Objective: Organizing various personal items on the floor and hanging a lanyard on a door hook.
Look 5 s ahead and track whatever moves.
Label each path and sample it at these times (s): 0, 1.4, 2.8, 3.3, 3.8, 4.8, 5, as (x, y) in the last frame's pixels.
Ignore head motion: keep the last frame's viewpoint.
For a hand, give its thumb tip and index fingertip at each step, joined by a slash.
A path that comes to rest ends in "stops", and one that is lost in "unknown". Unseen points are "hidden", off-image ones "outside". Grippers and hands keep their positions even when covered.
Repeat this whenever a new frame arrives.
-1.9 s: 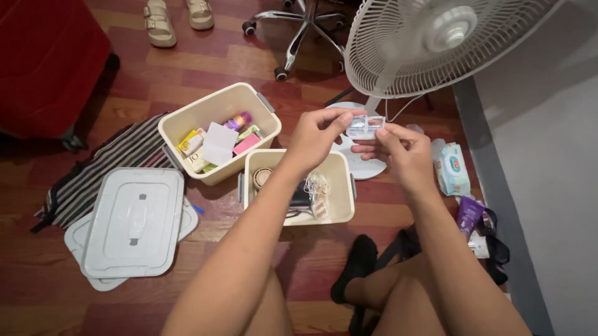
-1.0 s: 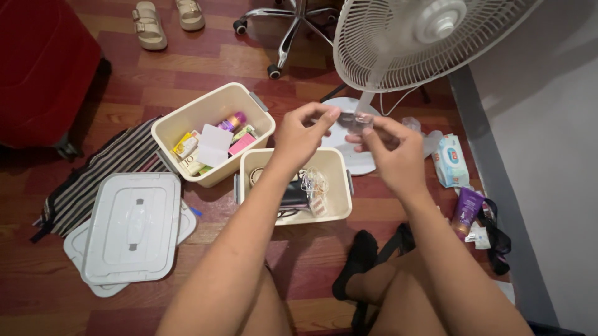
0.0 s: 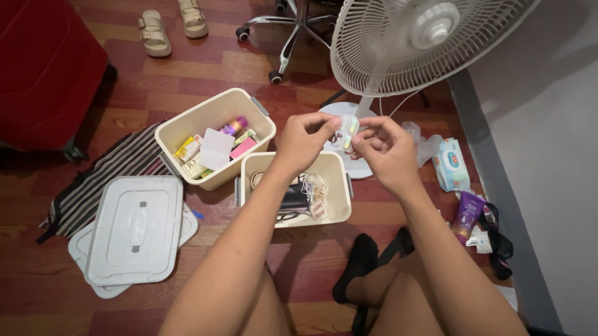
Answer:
pill blister pack: (347, 133) (335, 168) hidden (350, 170) stops
left hand: (338, 122)/(341, 124) (333, 163)/(333, 157) (443, 186)/(454, 166) (455, 235)/(459, 219) (435, 223)/(438, 208) (431, 217)/(436, 205) (427, 217)/(431, 204)
right hand: (356, 139)/(358, 123) (341, 172)/(343, 166) (445, 184)/(444, 175) (467, 255)/(471, 255) (463, 254)/(469, 255) (460, 230)/(459, 225) (441, 242)/(450, 232)

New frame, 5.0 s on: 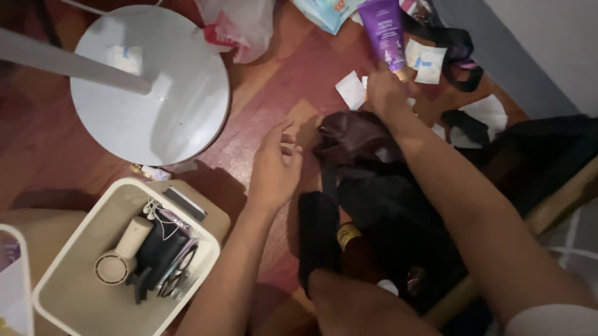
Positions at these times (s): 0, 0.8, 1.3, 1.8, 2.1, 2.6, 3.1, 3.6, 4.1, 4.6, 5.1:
orange sachet: (366, 82) (356, 77) outside outside outside outside outside outside outside outside outside
left hand: (296, 148)/(289, 120) (243, 193)/(237, 162) outside outside outside outside outside outside outside outside outside
right hand: (366, 104)/(370, 78) (344, 80)/(356, 70) outside outside outside outside outside outside outside outside outside

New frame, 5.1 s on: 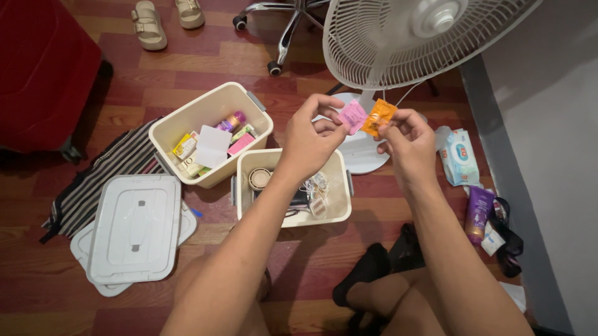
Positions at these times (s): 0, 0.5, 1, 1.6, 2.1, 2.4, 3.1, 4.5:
orange sachet: (378, 118) (380, 118) (373, 137) (374, 144) (381, 145) (381, 147) (358, 138) hidden
pink sachet: (352, 117) (354, 117) (364, 120) (363, 129) (363, 133) (363, 134) (341, 140) hidden
left hand: (348, 128)/(340, 109) (351, 129)/(351, 103) (350, 116)/(354, 112) (354, 120)/(354, 122) (355, 119)/(356, 119) (356, 119)/(357, 119) (343, 127)/(341, 127) (404, 173)/(406, 155)
right hand: (383, 127)/(389, 120) (383, 128)/(385, 124) (378, 143)/(370, 138) (381, 152)/(373, 144) (386, 153)/(377, 143) (384, 155)/(380, 150) (359, 147)/(356, 144) (386, 166)/(384, 163)

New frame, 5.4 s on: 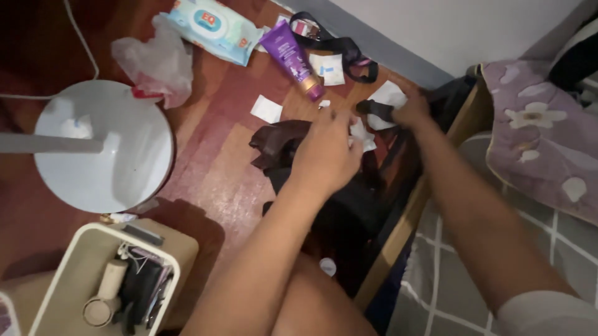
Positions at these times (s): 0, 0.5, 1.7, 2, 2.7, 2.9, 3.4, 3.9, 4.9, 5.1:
white tissue sheet: (388, 98) hidden (236, 140) (217, 153) (210, 149) (208, 148) (214, 150) (214, 193) hidden hidden
crumpled white tissue: (363, 136) (363, 138) (359, 139) (345, 124) (226, 163) (226, 163) (226, 163) (191, 162) outside outside
small black cloth: (377, 111) (357, 123) (335, 104) (335, 104) (333, 102) (334, 102) (240, 137) (161, 174) outside outside
left hand: (356, 142)/(349, 123) (317, 171)/(310, 150) (243, 163)/(236, 159) (230, 177)/(219, 177) (228, 187)/(223, 174) (230, 186)/(224, 170) (220, 166)/(212, 162) (208, 186)/(207, 174) outside outside
right hand: (388, 111)/(388, 80) (372, 134)/(372, 126) (358, 140)/(367, 121) (349, 128)/(353, 118) (329, 118)/(329, 107) (323, 123)/(326, 113) (240, 150)/(242, 141) (205, 171)/(206, 157) outside outside

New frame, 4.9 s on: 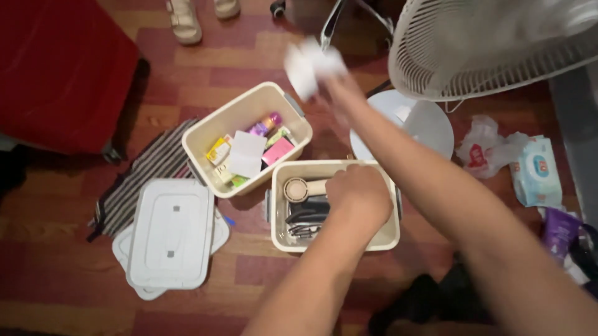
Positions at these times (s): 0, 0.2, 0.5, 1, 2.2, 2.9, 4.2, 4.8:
white tissue sheet: hidden hidden hidden hidden (317, 147) (258, 30) stops
crumpled white tissue: (308, 67) (250, 19) (262, 57) stops
small black cloth: (324, 91) (292, 48) (284, 78) stops
left hand: (377, 195)/(370, 183) (374, 197)/(364, 181) (362, 187)/(355, 172) (373, 191)/(365, 175) (353, 198)/(347, 188) (395, 195)/(393, 188) (460, 297)/(464, 283) (421, 272)/(427, 254)
right hand: (320, 77)/(319, 69) (301, 57)/(309, 41) (343, 128)/(340, 136) (342, 181)/(338, 180) (318, 102)/(315, 115) (373, 142)/(367, 139) (468, 287)/(457, 277) (478, 298)/(483, 293)

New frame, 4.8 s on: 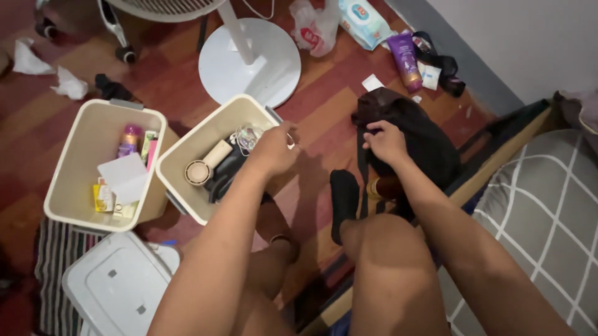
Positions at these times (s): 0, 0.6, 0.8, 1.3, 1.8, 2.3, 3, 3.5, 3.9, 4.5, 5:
amber bottle with white cap: (383, 188) (381, 189) (375, 185) (341, 157) (324, 156) hidden hidden hidden (347, 158) (289, 303) (114, 219)
left hand: (298, 147)/(295, 132) (302, 148)/(300, 130) (304, 147)/(302, 130) (301, 148)/(298, 132) (294, 163)/(292, 157) (338, 147)/(337, 145) (336, 146)/(329, 143) (331, 153)/(329, 153) (340, 159)/(339, 148) (286, 246)/(256, 196) (211, 193)/(202, 160)
right hand: (365, 135)/(368, 129) (391, 198)/(401, 186) (388, 193)/(400, 184) (352, 165)/(360, 153) (326, 159)/(331, 143) (335, 158)/(337, 153) (333, 159)/(335, 158) (328, 162)/(329, 156) (339, 160)/(341, 152) (301, 233)/(290, 199) (206, 211)/(187, 184)

